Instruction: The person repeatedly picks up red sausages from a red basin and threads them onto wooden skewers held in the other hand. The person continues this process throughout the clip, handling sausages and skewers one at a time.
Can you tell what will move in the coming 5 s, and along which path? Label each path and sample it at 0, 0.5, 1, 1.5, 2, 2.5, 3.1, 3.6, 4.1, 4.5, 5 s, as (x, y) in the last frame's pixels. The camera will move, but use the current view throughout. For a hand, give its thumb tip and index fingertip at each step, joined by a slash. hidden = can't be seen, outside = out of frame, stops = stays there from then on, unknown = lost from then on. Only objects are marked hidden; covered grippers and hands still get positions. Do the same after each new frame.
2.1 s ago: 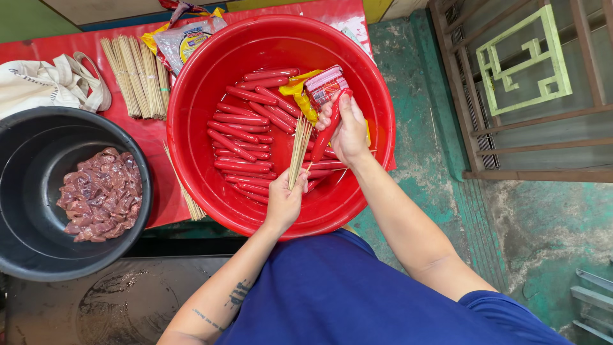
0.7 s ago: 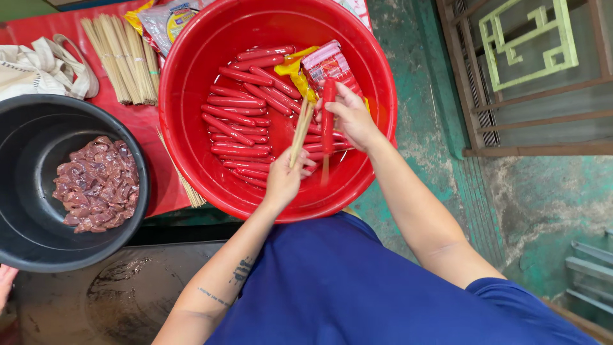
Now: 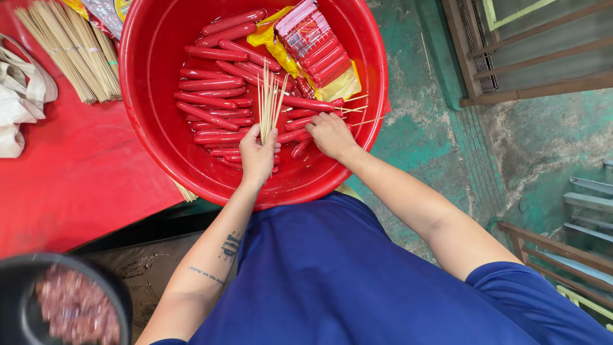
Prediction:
bundle of wooden skewers: (268, 107) (250, 115) (227, 120) (228, 120) (241, 114) (243, 118) (244, 118) (247, 126) (254, 121) (264, 118) (258, 116)
red sausage: hidden hidden (267, 81) (270, 87) (282, 28) (281, 30) (278, 56) (285, 57) (281, 70) (294, 68) (285, 87)
left hand: (274, 129)/(274, 127) (262, 139)/(261, 137) (247, 139)/(247, 137) (247, 139)/(248, 135) (260, 139)/(261, 136) (261, 143)/(263, 141) (266, 142)/(267, 139) (270, 148)/(270, 144) (273, 144)/(275, 143) (281, 144)/(285, 144) (278, 138)/(282, 139)
right hand: (315, 134)/(312, 130) (310, 121)/(308, 117) (286, 99)/(290, 88) (283, 98)/(287, 93) (280, 50)/(272, 45) (277, 62)/(269, 52) (274, 93)/(266, 79) (280, 37)/(280, 33) (282, 46)/(277, 52) (314, 7)/(300, 20) (301, 29)/(288, 42)

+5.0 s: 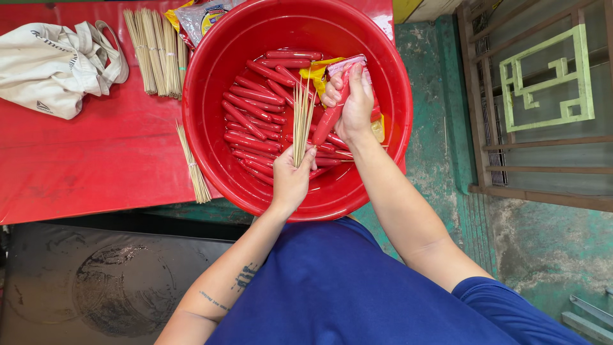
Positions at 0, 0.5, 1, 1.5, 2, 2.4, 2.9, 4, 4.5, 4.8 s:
bundle of wooden skewers: (302, 127) (302, 138) (302, 132) (306, 136) (304, 135) (311, 138) (303, 133) (273, 129) (263, 128) (272, 128)
red sausage: (334, 107) (345, 98) (334, 110) (345, 104) (337, 112) (344, 111) (335, 107) (306, 147) stops
red sausage: (294, 81) (294, 81) (294, 81) (294, 81) (294, 81) (294, 81) (294, 81) (294, 81) (297, 87) (300, 96)
left hand: (313, 150)/(315, 152) (311, 164)/(315, 162) (313, 156)/(317, 153) (312, 161)/(317, 160) (314, 159)/(319, 157) (319, 164)/(323, 155) (309, 158)/(316, 152) (283, 152)/(282, 150) (278, 146)/(277, 143) (285, 147)/(285, 147)
right hand: (362, 65)/(348, 73) (378, 56)/(362, 63) (363, 71)/(349, 79) (374, 64)/(361, 74) (363, 75)/(351, 83) (372, 69)/(358, 78) (348, 83)/(338, 78) (315, 115)/(322, 108) (306, 106)/(314, 101) (307, 107)/(308, 113)

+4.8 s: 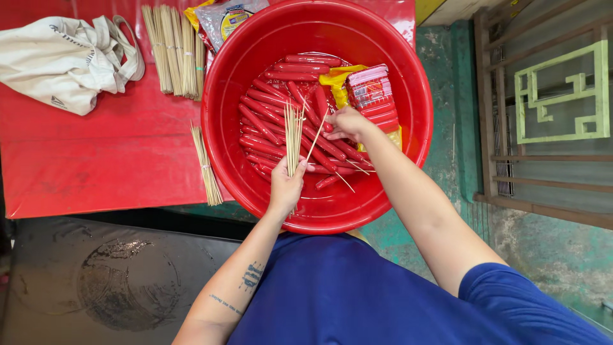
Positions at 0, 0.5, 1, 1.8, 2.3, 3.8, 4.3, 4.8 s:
bundle of wooden skewers: (293, 140) (322, 146) (324, 148) (328, 144) (331, 142) (328, 150) (330, 150) (326, 156)
red sausage: (323, 108) (389, 91) (409, 88) (413, 90) (419, 91) (377, 123) (386, 122) (372, 132)
left hand: (305, 160)/(305, 159) (327, 170)/(327, 171) (332, 172)/(333, 172) (333, 169)/(335, 172) (335, 167)/(340, 171) (333, 173)/(335, 175) (331, 175)/(332, 175) (330, 177)/(331, 180)
right hand: (325, 116)/(325, 122) (376, 103)/(369, 99) (383, 102)/(381, 91) (382, 106)/(385, 93) (387, 109)/(390, 93) (402, 94)/(388, 96) (414, 90)/(399, 93) (398, 103)/(384, 105)

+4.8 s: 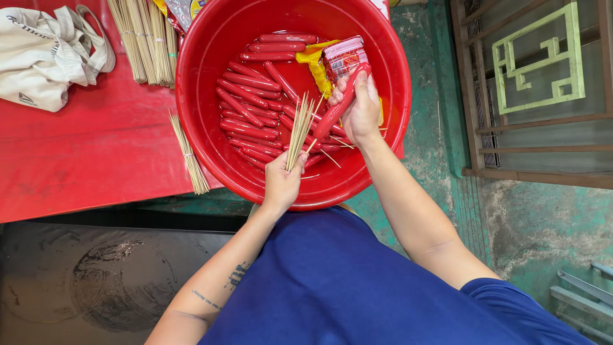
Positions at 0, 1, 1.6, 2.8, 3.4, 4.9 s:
bundle of wooden skewers: (300, 133) (301, 132) (297, 133) (262, 120) (257, 116) (288, 127)
red sausage: (341, 103) (333, 116) (331, 119) (313, 127) stops
red sausage: (281, 81) (281, 81) (281, 81) (281, 81) (272, 73) (348, 54)
left hand: (305, 155)/(307, 158) (310, 154)/(311, 157) (310, 157)/(309, 158) (275, 137)/(274, 135) (272, 137)/(273, 134) (295, 148)/(298, 150)
right hand: (365, 72)/(352, 75) (357, 86)/(343, 90) (353, 89)/(340, 93) (326, 116)/(320, 112) (294, 96)/(300, 82) (338, 71)/(337, 61)

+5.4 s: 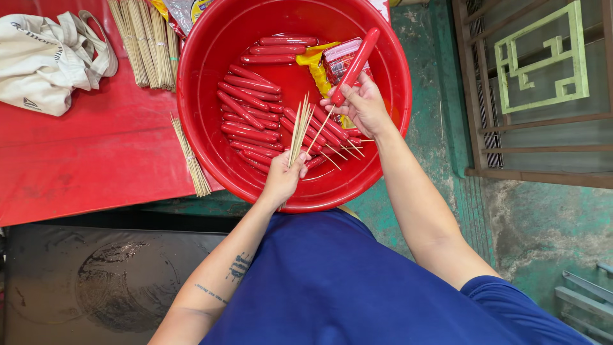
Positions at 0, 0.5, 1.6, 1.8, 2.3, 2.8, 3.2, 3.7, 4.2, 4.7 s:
bundle of wooden skewers: (300, 131) (295, 125) (306, 124) (306, 124) (310, 131) (308, 129) (301, 136) (313, 132) (312, 134) (308, 132)
red sausage: (355, 67) (343, 78) (352, 75) (346, 82) (348, 96) (338, 106) (339, 106) (351, 107) (353, 101) (340, 112)
left hand: (305, 154)/(311, 159) (306, 148)/(309, 146) (312, 144)/(317, 144) (314, 143)/(320, 142) (318, 152)/(323, 153) (316, 151)/(320, 154) (306, 159)/(311, 159) (319, 157)/(325, 157) stops
right hand: (344, 85)/(343, 68) (335, 96)/(335, 80) (342, 94)/(341, 78) (336, 101)/(334, 84) (379, 53)/(366, 56) (364, 64)/(354, 67) (367, 67)/(355, 71) (380, 69)/(369, 69) (380, 65)/(370, 65) (364, 77)/(355, 78)

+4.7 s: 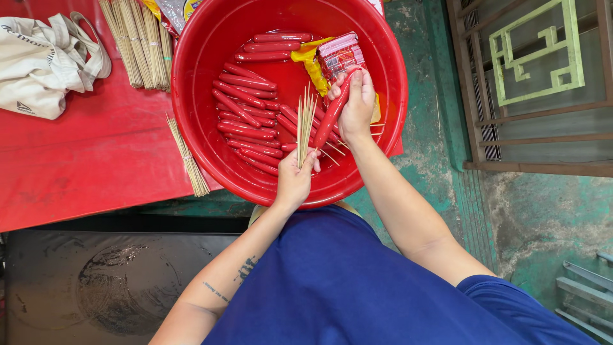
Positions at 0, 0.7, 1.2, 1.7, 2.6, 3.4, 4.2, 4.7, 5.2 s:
bundle of wooden skewers: (305, 128) (299, 124) (273, 123) (261, 122) (257, 118) (286, 120) (288, 117) (289, 119) (292, 113)
red sausage: (335, 107) (330, 106) (313, 114) (318, 123) (318, 123) (318, 123) (318, 123) hidden hidden
red sausage: (262, 56) (262, 56) (262, 56) (262, 56) (270, 63) (336, 47) (329, 67) (333, 79) (325, 90)
left hand: (314, 152)/(320, 153) (303, 146)/(309, 151) (282, 145)/(285, 142) (276, 140)/(276, 137) (271, 133)/(274, 132) (295, 142)/(298, 142) stops
right hand: (359, 71)/(350, 72) (327, 84)/(334, 64) (329, 112)/(321, 101) (320, 104)/(324, 102) (283, 81)/(287, 71) (327, 63)/(327, 52) (337, 63)/(328, 62) (359, 49)/(342, 55) (350, 60)/(338, 64)

